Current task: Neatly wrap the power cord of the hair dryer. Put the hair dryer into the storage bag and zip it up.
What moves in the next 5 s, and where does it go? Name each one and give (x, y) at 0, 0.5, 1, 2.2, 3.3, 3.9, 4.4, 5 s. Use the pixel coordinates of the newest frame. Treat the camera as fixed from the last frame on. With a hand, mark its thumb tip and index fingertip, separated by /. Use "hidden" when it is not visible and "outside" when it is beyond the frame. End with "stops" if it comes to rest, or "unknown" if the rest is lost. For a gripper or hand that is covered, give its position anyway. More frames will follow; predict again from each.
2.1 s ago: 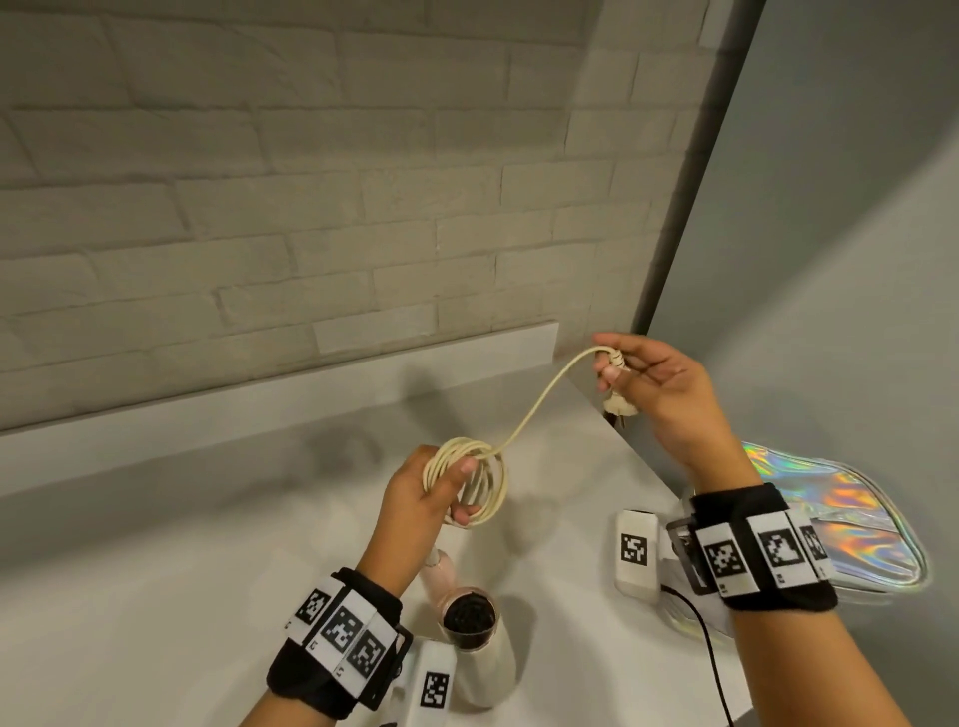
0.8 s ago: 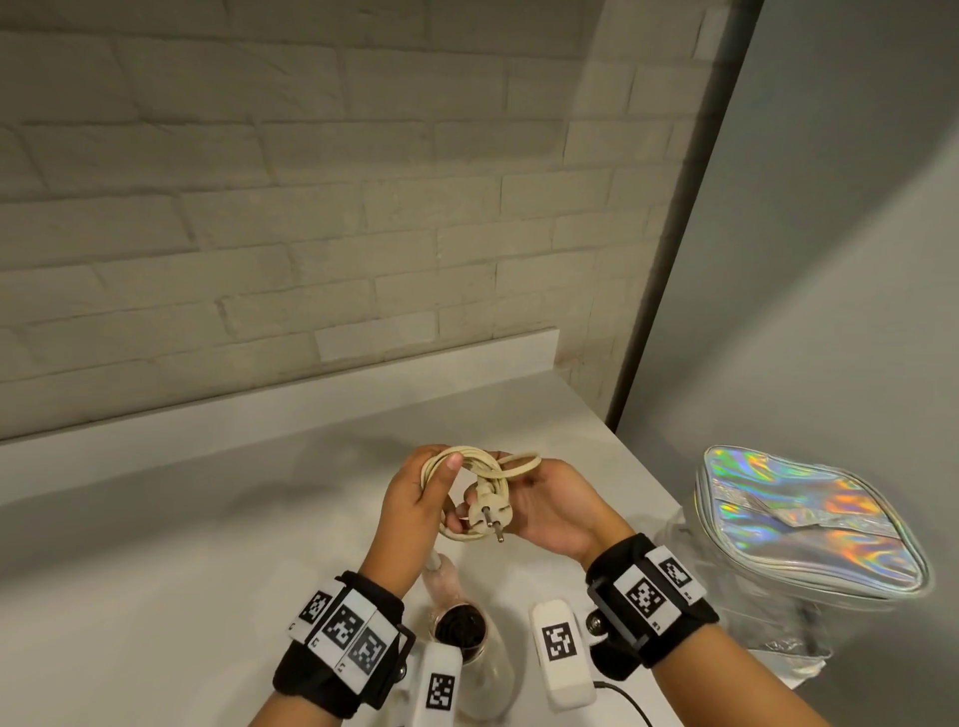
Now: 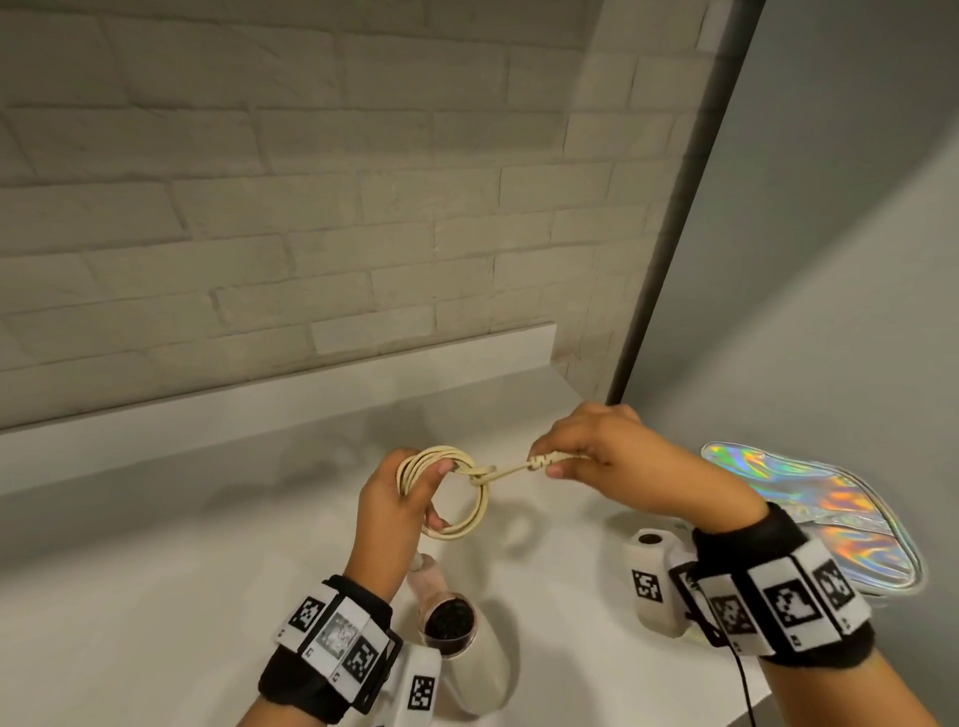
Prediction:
pink and white hair dryer with cord: (454, 627) (463, 627) (456, 623) (442, 619) (512, 583) stops
left hand: (446, 460)/(435, 458) (456, 451)/(466, 467) (450, 445)/(457, 454) (409, 452)/(417, 450) unknown
right hand: (542, 466)/(522, 459) (526, 467)/(513, 470) (486, 471)/(457, 466) (433, 707)/(436, 548) unknown

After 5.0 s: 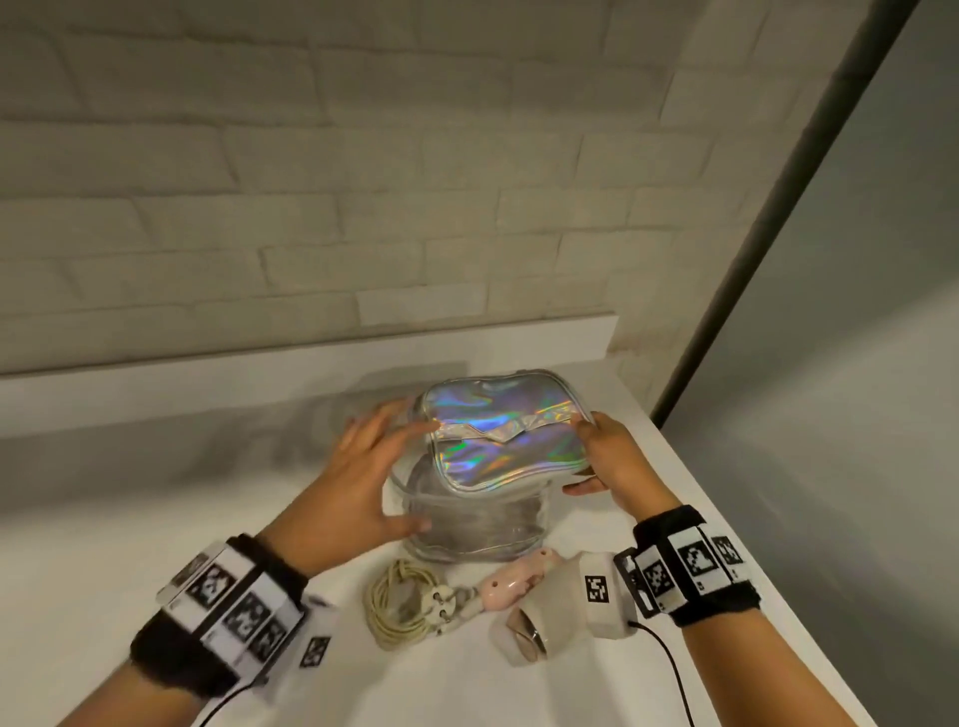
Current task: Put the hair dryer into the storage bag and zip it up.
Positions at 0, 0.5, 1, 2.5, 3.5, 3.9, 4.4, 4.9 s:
pink and white hair dryer with cord: (539, 597) (539, 597) (535, 623) (702, 347) (526, 518) hidden hidden hidden
clear storage bag with holographic lid: hidden (475, 465) (470, 469) (505, 505) (510, 525) (522, 523) (524, 524) (519, 532)

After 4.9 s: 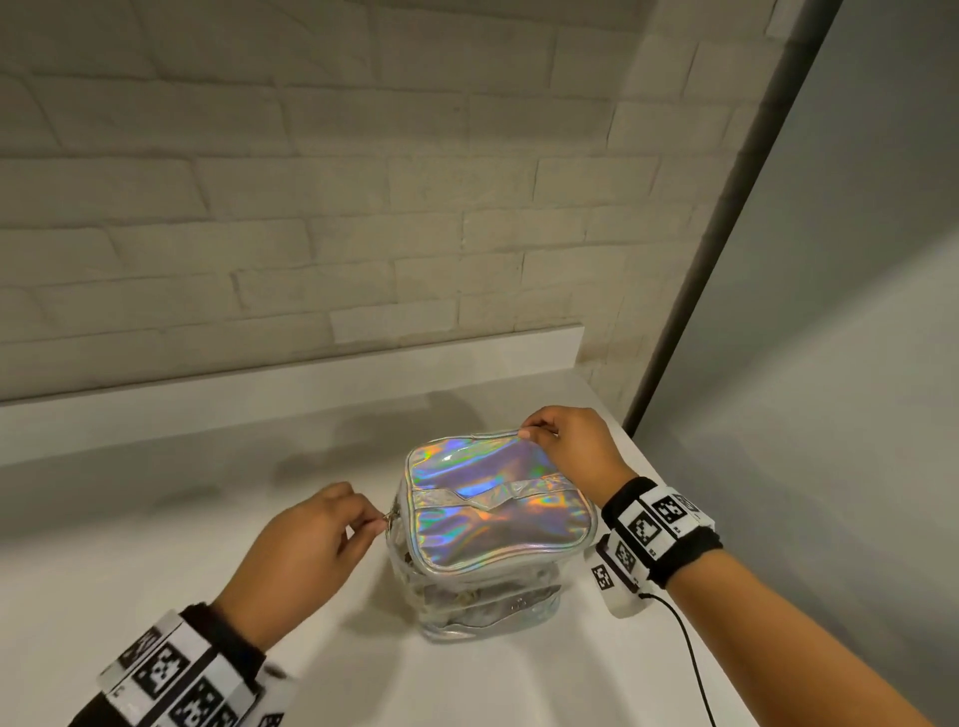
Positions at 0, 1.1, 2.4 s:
left hand: (382, 527)/(375, 540) (491, 473)/(482, 420) unknown
right hand: (524, 428)/(523, 431) (567, 422)/(560, 429) unknown

